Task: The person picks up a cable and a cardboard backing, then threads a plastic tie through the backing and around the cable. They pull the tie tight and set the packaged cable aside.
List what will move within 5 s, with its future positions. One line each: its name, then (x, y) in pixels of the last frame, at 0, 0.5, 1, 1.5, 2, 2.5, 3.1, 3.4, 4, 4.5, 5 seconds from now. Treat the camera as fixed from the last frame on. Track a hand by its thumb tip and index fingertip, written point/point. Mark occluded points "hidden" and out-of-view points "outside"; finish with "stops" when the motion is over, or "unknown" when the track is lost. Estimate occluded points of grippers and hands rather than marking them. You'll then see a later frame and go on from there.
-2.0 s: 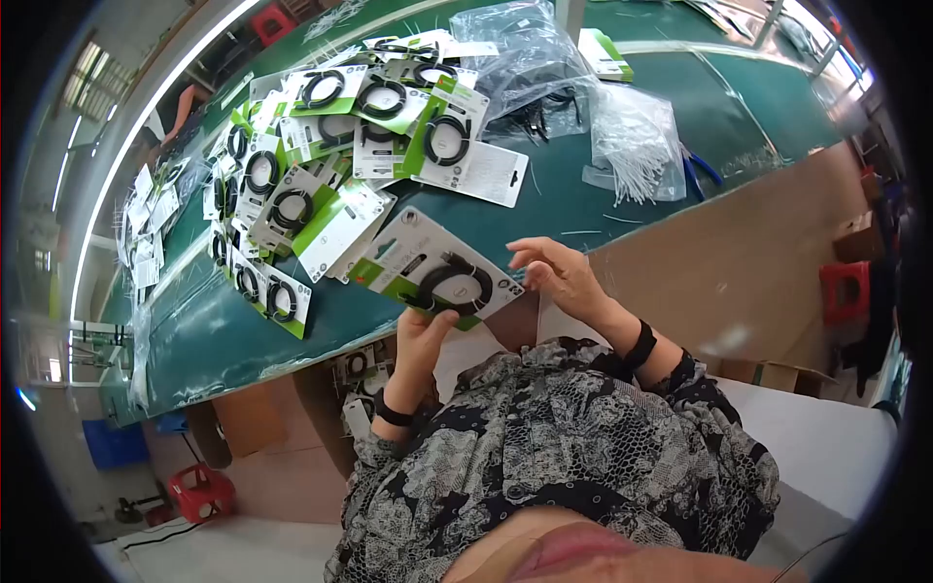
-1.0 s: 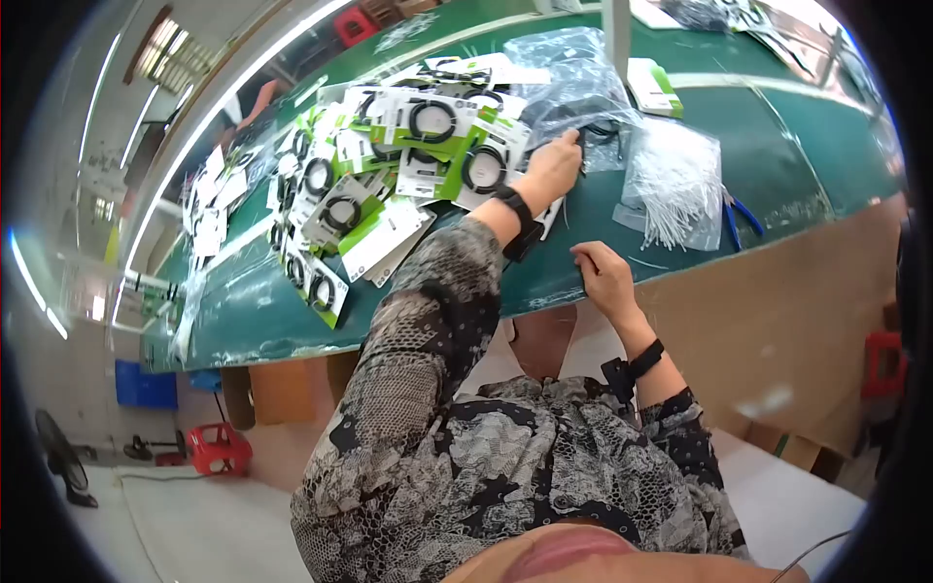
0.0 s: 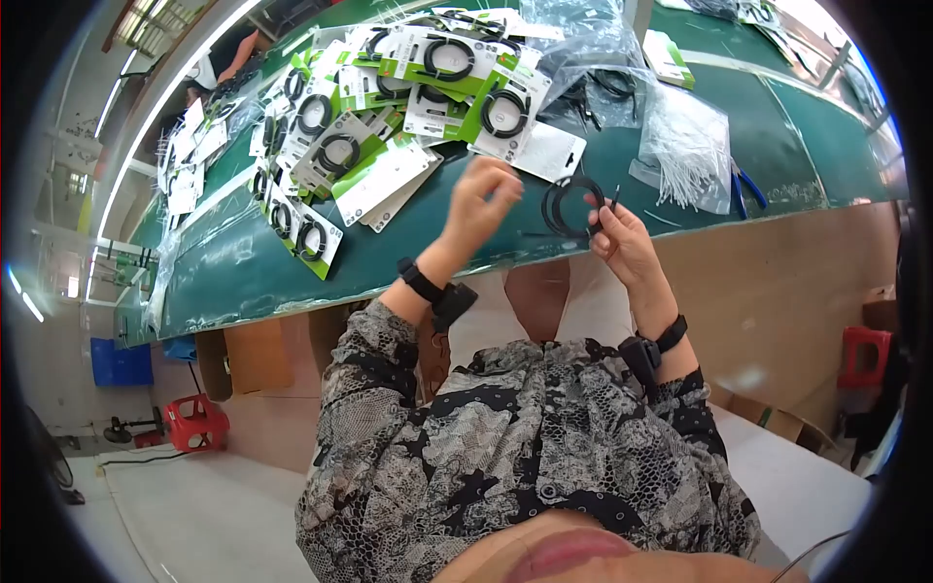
coiled black USB cable: (573, 207) (580, 173) (579, 177) (598, 171) (597, 171) (596, 171) (595, 173) (601, 172) (603, 175) (602, 171) (603, 192)
stack of green-white backing cards: (382, 178) (382, 178) (382, 178) (392, 174) (391, 171) (386, 171) (276, 166) (226, 144) (258, 110) hidden hidden
left hand: (516, 187)/(512, 187) (523, 196)/(539, 194) (461, 212)/(471, 220) (373, 204)/(364, 180) (359, 207)/(357, 173) (343, 208)/(360, 182) (237, 202)/(251, 191) (214, 168)/(221, 160) (254, 126)/(244, 129) (349, 177)/(375, 178) (557, 213)/(560, 208)
right hand: (603, 205)/(586, 196) (607, 185)/(589, 173) (604, 182)/(586, 175) (621, 175)/(604, 168) (621, 176)/(605, 168) (618, 175)/(603, 168) (615, 177)/(603, 172) (622, 175)/(610, 171) (620, 174)/(610, 170) (621, 179)/(609, 172) (618, 208)/(605, 195)

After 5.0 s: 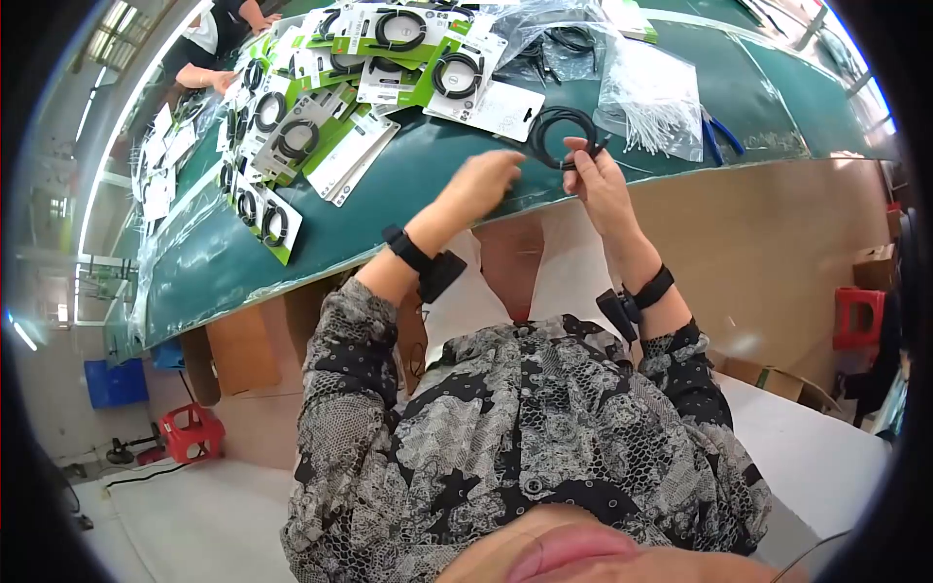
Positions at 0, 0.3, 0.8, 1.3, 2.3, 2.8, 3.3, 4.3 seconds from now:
coiled black USB cable: (563, 137) (581, 142) (604, 134) (586, 144) (462, 140) (476, 142) (503, 150) (533, 150)
green-white cardboard backing: (496, 109) (496, 109) (525, 129) (446, 38) (385, 173) (427, 173) (463, 167) (463, 167)
left hand: (517, 164)/(520, 160) (471, 135)/(472, 141) (525, 150)/(523, 156) (448, 86)/(460, 94) (397, 212)/(400, 190) (422, 218)/(435, 199) (465, 185)/(482, 176) (491, 161)/(520, 151)
right hand: (580, 152)/(566, 141) (599, 159)/(582, 148) (617, 157)/(600, 146) (610, 166)/(593, 151) (493, 129)/(478, 136) (498, 143)/(489, 149) (539, 156)/(524, 161) (578, 152)/(564, 130)

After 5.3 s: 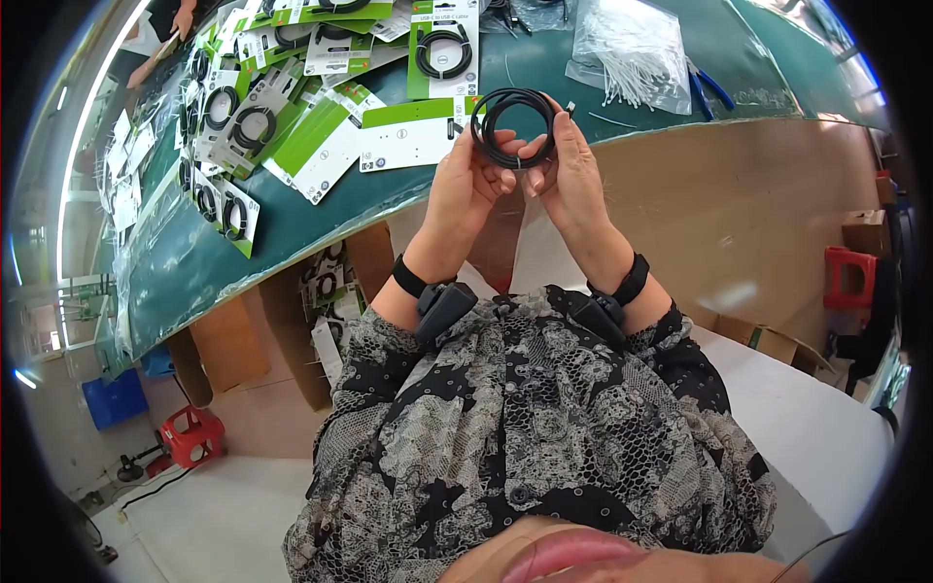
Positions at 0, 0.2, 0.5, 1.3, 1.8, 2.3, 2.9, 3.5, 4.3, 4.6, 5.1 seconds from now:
coiled black USB cable: (515, 127) (519, 129) (518, 136) (531, 147) (527, 185) (527, 261) (516, 275) (506, 223) (476, 178) (482, 151) (503, 142)
left hand: (463, 127)/(503, 131) (459, 124)/(501, 126) (461, 128)/(500, 136) (496, 145)/(526, 144) (505, 178)/(514, 187) (507, 254)/(515, 269) (492, 249)/(490, 291) (472, 197)/(484, 232) (429, 155)/(481, 155) (424, 127)/(495, 126) (465, 156)/(494, 164)
right hand: (571, 117)/(540, 100) (575, 122)/(544, 109) (573, 128)/(540, 116) (550, 140)/(531, 138) (549, 161)/(533, 144) (535, 225)/(506, 222) (515, 243)/(490, 241) (513, 172)/(486, 188) (502, 206)/(496, 178) (494, 187)/(491, 177) (527, 152)/(507, 151)

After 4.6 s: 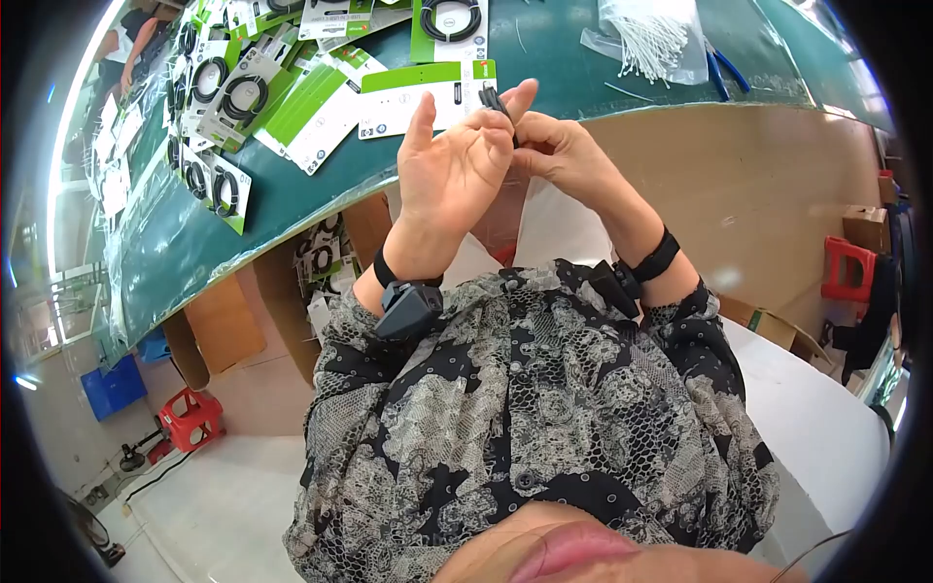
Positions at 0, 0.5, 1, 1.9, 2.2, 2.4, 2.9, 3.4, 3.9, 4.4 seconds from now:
coiled black USB cable: (497, 115) (521, 106) (534, 112) (550, 95) (544, 96) (534, 94) (478, 128) (458, 136) (471, 151) (474, 152)
green-white cardboard backing: (423, 98) (423, 98) (423, 98) (443, 120) (448, 134) (443, 134) (469, 145) (490, 155) stops
left hand: (435, 87)/(513, 89) (478, 120)/(510, 130) (490, 125)/(517, 131) (421, 169)/(407, 131) (418, 194)/(413, 171) (421, 206)/(415, 193) (448, 165)/(460, 160) (458, 177)/(468, 170) (466, 178)/(471, 172) (475, 172)/(476, 171)
right hand: (507, 155)/(504, 144) (548, 118)/(525, 116) (547, 116)/(525, 118) (558, 121)/(546, 116) (551, 124)/(539, 113) (539, 134)/(530, 124) (463, 164)/(476, 151) (487, 126)/(466, 107) (503, 174)/(490, 164) (503, 182)/(493, 168)

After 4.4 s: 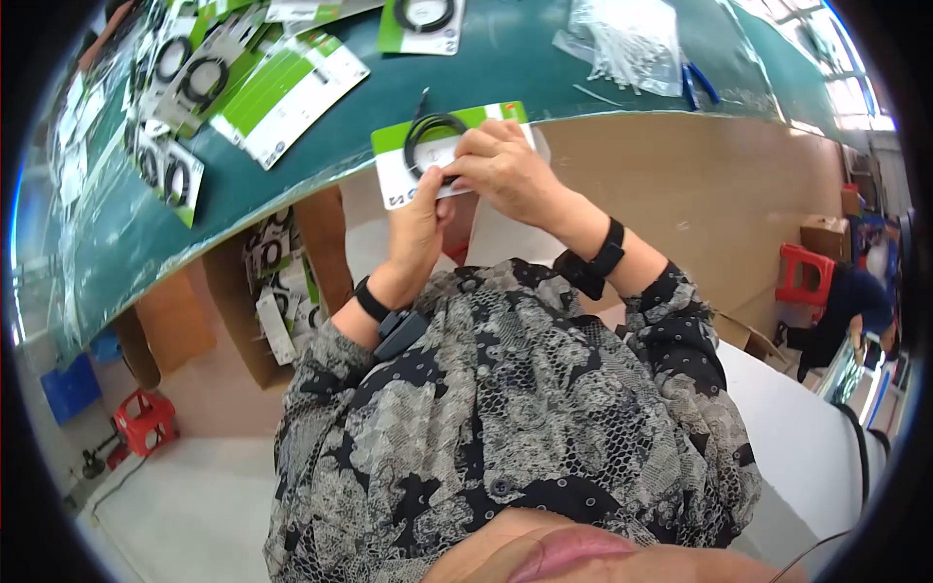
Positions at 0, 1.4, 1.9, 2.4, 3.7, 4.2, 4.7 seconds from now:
coiled black USB cable: (436, 147) (423, 72) (428, 71) (432, 70) (430, 63) (464, 79) (515, 115)
green-white cardboard backing: (449, 152) (467, 62) (473, 66) (473, 62) (487, 69) (477, 85) (501, 104)
white plastic zip tie: hidden (506, 129) (485, 127) (478, 116) (467, 105) (478, 135) (473, 85)
left hand: (436, 167)/(437, 166) (407, 96)/(415, 101) (412, 96)/(441, 101) (412, 96)/(434, 101) (422, 98)/(449, 90) (452, 109)/(448, 92) (482, 137)/(466, 104)
right hand: (464, 179)/(455, 164) (540, 145)/(543, 143) (516, 139)/(518, 134) (508, 130)/(510, 124) (488, 133)/(500, 105) (503, 135)/(503, 113) (503, 149)/(499, 131)

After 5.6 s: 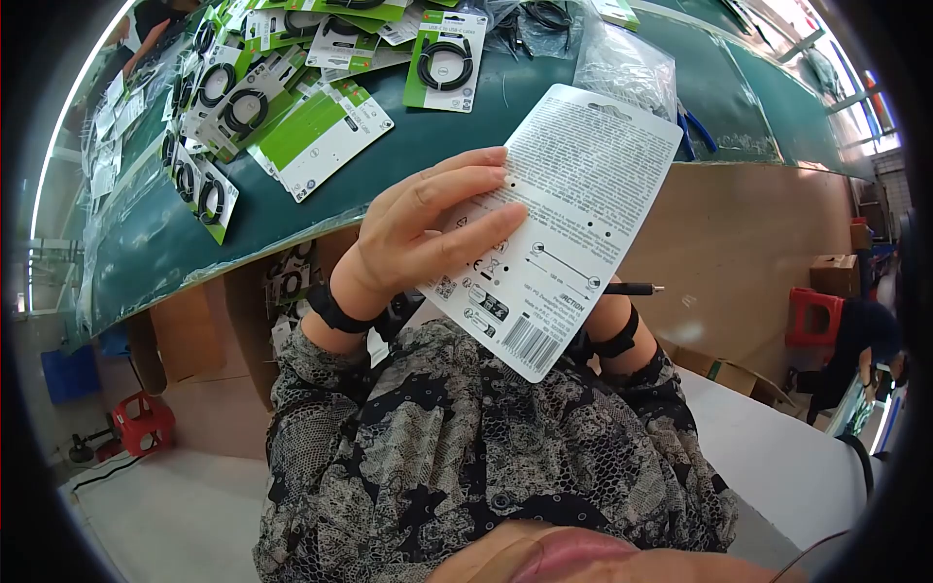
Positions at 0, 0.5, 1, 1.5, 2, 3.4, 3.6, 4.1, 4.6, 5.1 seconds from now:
coiled black USB cable: (627, 289) (604, 264) (494, 144) (490, 142) (492, 139) (487, 148) (491, 146) (463, 136) (486, 198) (505, 176)
green-white cardboard backing: (554, 230) (543, 230) (486, 136) (474, 132) (475, 129) (506, 150) (502, 146) (479, 136) (486, 190) (494, 154)
white plastic zip tie: hidden hidden (511, 184) (500, 172) (502, 161) (495, 189) (498, 182) (474, 171) (519, 209) hidden
left hand: (497, 228)/(512, 204) (498, 218)/(515, 189) (474, 173)/(464, 157) (469, 169)/(460, 154) (474, 166)/(465, 158) (466, 180)/(474, 157) (471, 177)/(478, 152) (456, 175)/(459, 153) (425, 167)/(453, 166) (460, 172)/(479, 180)
right hand: (505, 257)/(502, 202) (516, 250)/(516, 211) (530, 179)/(536, 165) (524, 182)/(518, 157) (528, 185)/(518, 154) (533, 177)/(536, 157) (515, 195)/(512, 173) (502, 187)/(503, 177) (550, 156)/(526, 157) (512, 198)/(521, 182)

